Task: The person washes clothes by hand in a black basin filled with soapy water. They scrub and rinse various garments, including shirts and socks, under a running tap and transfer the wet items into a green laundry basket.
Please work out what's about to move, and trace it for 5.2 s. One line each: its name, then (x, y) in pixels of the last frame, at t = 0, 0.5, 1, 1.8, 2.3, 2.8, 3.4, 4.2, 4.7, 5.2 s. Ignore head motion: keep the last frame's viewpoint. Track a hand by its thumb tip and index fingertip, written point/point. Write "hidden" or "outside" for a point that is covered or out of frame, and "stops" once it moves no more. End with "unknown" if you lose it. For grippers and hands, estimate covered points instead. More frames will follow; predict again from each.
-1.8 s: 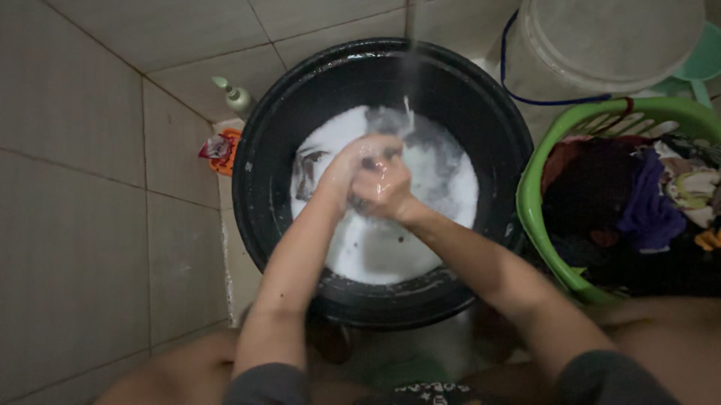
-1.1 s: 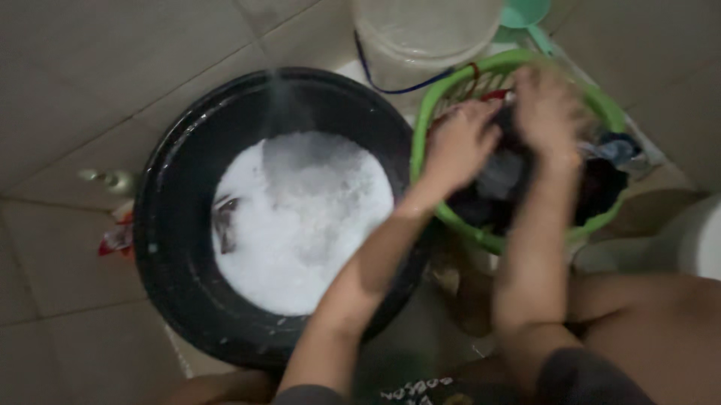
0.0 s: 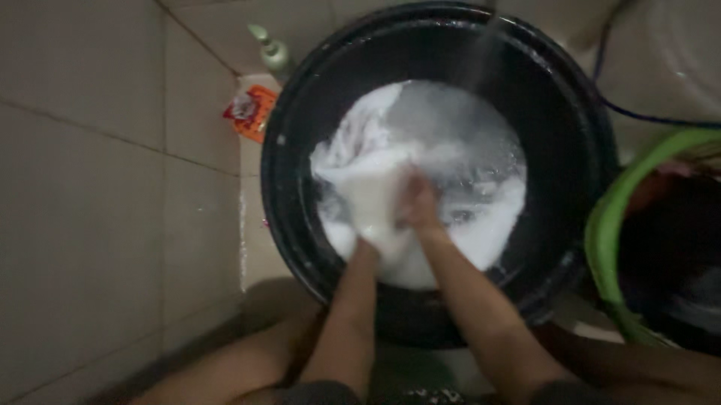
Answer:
black plastic basin: (439, 174) (439, 174) (439, 174) (439, 174) (439, 174) (439, 174) (439, 174) (439, 174) (439, 174) (422, 181)
brown-gray garment: (389, 197) (403, 198) (461, 99) (475, 92) (597, 93) outside (693, 216) stops
left hand: (379, 210)/(375, 187) (394, 187)/(392, 173) (458, 144)/(461, 111) (494, 123)/(501, 123) (619, 129)/(603, 109) (691, 221)/(708, 206) outside (363, 186)/(355, 180) (332, 134)/(330, 125) (295, 144)/(267, 135)
right hand: (422, 175)/(414, 170) (440, 166)/(427, 152) (440, 103)/(454, 61) (496, 153)/(451, 136) (526, 149)/(556, 134) (716, 223)/outside outside (445, 174)/(447, 165) (464, 164)/(468, 145) (521, 245)/(548, 237)

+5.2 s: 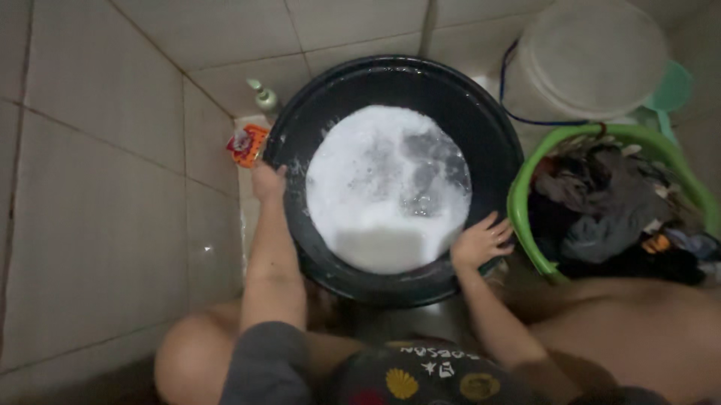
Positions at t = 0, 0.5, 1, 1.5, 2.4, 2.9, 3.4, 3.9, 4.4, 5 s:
black plastic basin: (392, 180) (383, 186) (419, 148) (410, 143) (362, 168) (367, 165) (368, 159) (380, 176) (324, 185) (394, 195)
left hand: (285, 168)/(261, 163) (258, 121)/(229, 135) (358, 24)/(322, 13) outside outside outside outside outside (251, 32)/(217, 15) (305, 121)/(275, 108)
right hand: (480, 226)/(499, 215) (465, 244)/(491, 239) (458, 209)/(481, 205) (421, 228)/(441, 221) (406, 204)/(429, 187) (417, 189)/(446, 170) (415, 188)/(446, 170) (415, 197)/(448, 181) (427, 208)/(458, 195) (456, 47)/(482, 27)

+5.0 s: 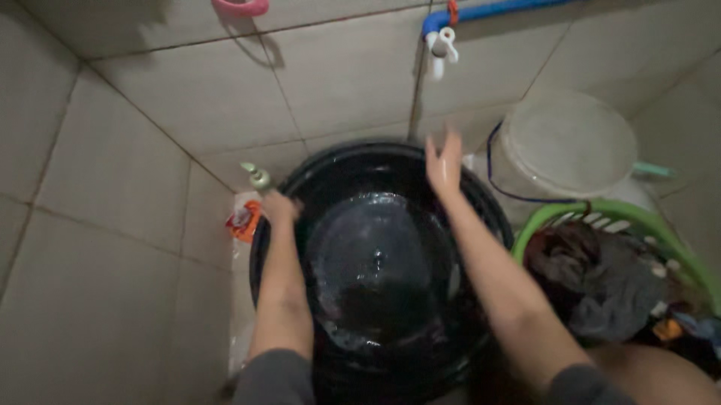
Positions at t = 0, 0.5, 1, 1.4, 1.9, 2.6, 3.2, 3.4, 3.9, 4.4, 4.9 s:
black plastic basin: (381, 270) (378, 250) stops
white tap handle: (448, 43) (447, 30) (454, 27) stops
blue-gray garment: (617, 292) (617, 292) (617, 292) (617, 292) (617, 292) (544, 284) (401, 249) stops
brown-gray garment: (567, 256) (567, 256) (567, 256) (567, 256) (566, 258) (530, 227) (382, 222) stops
bunch of black, maroon and cream clothes: hidden hidden hidden hidden (635, 336) (635, 336) (635, 336) (646, 315) (663, 317) (503, 256) (380, 260)
left hand: (300, 200)/(273, 190) (389, 207)/(388, 195) (401, 102)/(413, 101) (395, 123)/(415, 120) (424, 234)/(429, 204) (525, 276)/(528, 225) (509, 259)/(522, 229) (574, 305)/(620, 262) (575, 281)/(596, 270) (444, 230)/(470, 190) (355, 229)/(352, 217)
right hand: (429, 140)/(450, 124) (476, 19)/(457, 17) (418, 77)/(418, 91) (411, 142)/(400, 134) (546, 239)/(558, 199) (532, 241)/(541, 234) (542, 245)/(552, 218) (609, 304)/(640, 253) (607, 304)/(613, 258) (479, 232)/(477, 189) (447, 245)/(441, 237)

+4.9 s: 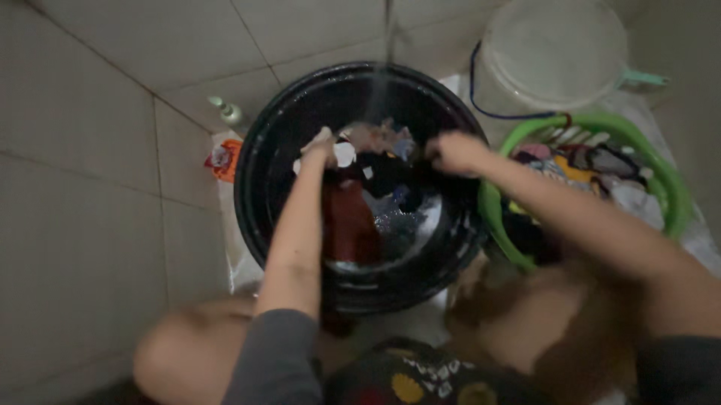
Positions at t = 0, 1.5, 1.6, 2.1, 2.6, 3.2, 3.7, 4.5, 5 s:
blue-gray garment: (387, 174) (387, 174) (387, 174) (387, 174) (393, 231) (399, 225) (404, 219) stops
bunch of black, maroon and cream clothes: (366, 186) (361, 199) (363, 199) (359, 171) (364, 159) stops
bunch of lime, brown and orange clothes: (569, 180) (569, 180) (569, 180) (569, 180) (569, 180) (569, 180) (562, 174) (420, 111) (346, 135)
left hand: (338, 158)/(334, 145) (342, 223)/(340, 212) (350, 212)/(348, 200) (357, 141)/(354, 128) (364, 226)/(352, 203) (548, 188)/(571, 130) (547, 186)/(570, 151) (408, 115)/(408, 75) (444, 143)/(457, 102)
right hand: (435, 165)/(428, 157) (390, 229)/(389, 204) (382, 218)/(387, 190) (383, 168)/(387, 155) (375, 224)/(373, 211) (561, 180)/(616, 140) (559, 189)/(600, 166) (436, 119)/(461, 80) (480, 129)/(501, 102)

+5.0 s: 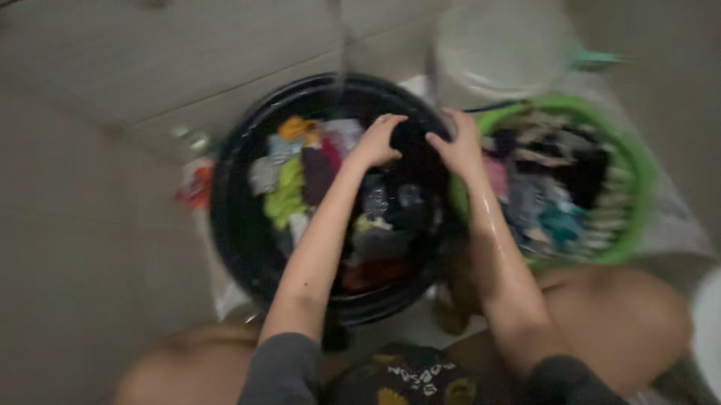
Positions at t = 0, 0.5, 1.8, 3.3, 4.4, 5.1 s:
bunch of pink, gray and teal clothes: (539, 186) (534, 170) (311, 170) (317, 184) stops
turquoise and white patterned clothes: hidden hidden (519, 196) (438, 139) (353, 147) (304, 157)
left hand: (399, 156)/(404, 116) (491, 178)/(502, 145) (301, 164)/(300, 140) (300, 197)/(295, 200) (353, 163)/(342, 132) (445, 147)/(435, 113)
right hand: (428, 139)/(443, 111) (503, 183)/(530, 149) (346, 169)/(350, 134) (431, 122)/(447, 119) (351, 130)/(347, 118) (498, 185)/(526, 157)

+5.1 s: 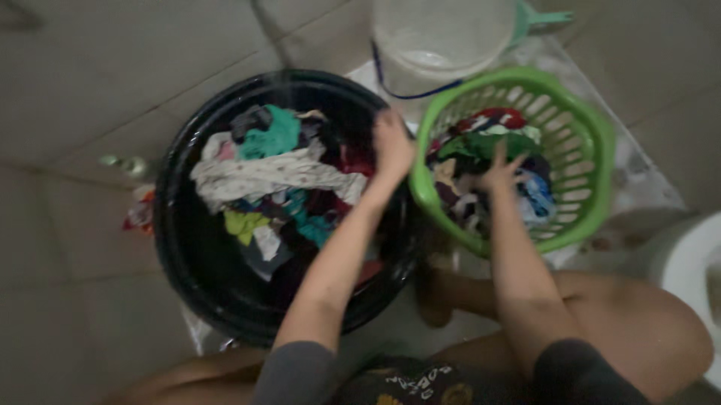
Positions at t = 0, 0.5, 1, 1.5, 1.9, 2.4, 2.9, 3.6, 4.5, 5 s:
bunch of dark green and blue clothes: (496, 174) (485, 166) (328, 96) (181, 157) stops
bunch of tan and gray-blue clothes: hidden hidden (454, 219) (454, 219) (473, 186) (471, 177) (346, 130) (244, 216) stops
bunch of green, navy and white clothes: hidden hidden (488, 172) (488, 172) (488, 172) (488, 172) (488, 172) (488, 172) (461, 175) (350, 130)
left hand: (412, 142)/(396, 109) (441, 165)/(437, 126) (326, 161)/(299, 117) (300, 172)/(266, 149) (446, 158)/(452, 141) (455, 175)/(449, 130) (338, 152)/(282, 98) (353, 175)/(342, 141) (445, 154)/(454, 144) (364, 165)/(330, 92)
right hand: (474, 172)/(499, 140) (510, 156)/(518, 146) (341, 147)/(346, 107) (348, 156)/(352, 118) (453, 176)/(460, 166) (486, 161)/(486, 148) (325, 113)/(337, 90) (379, 141)/(384, 111) (465, 168)/(474, 146) (379, 134)/(380, 82)

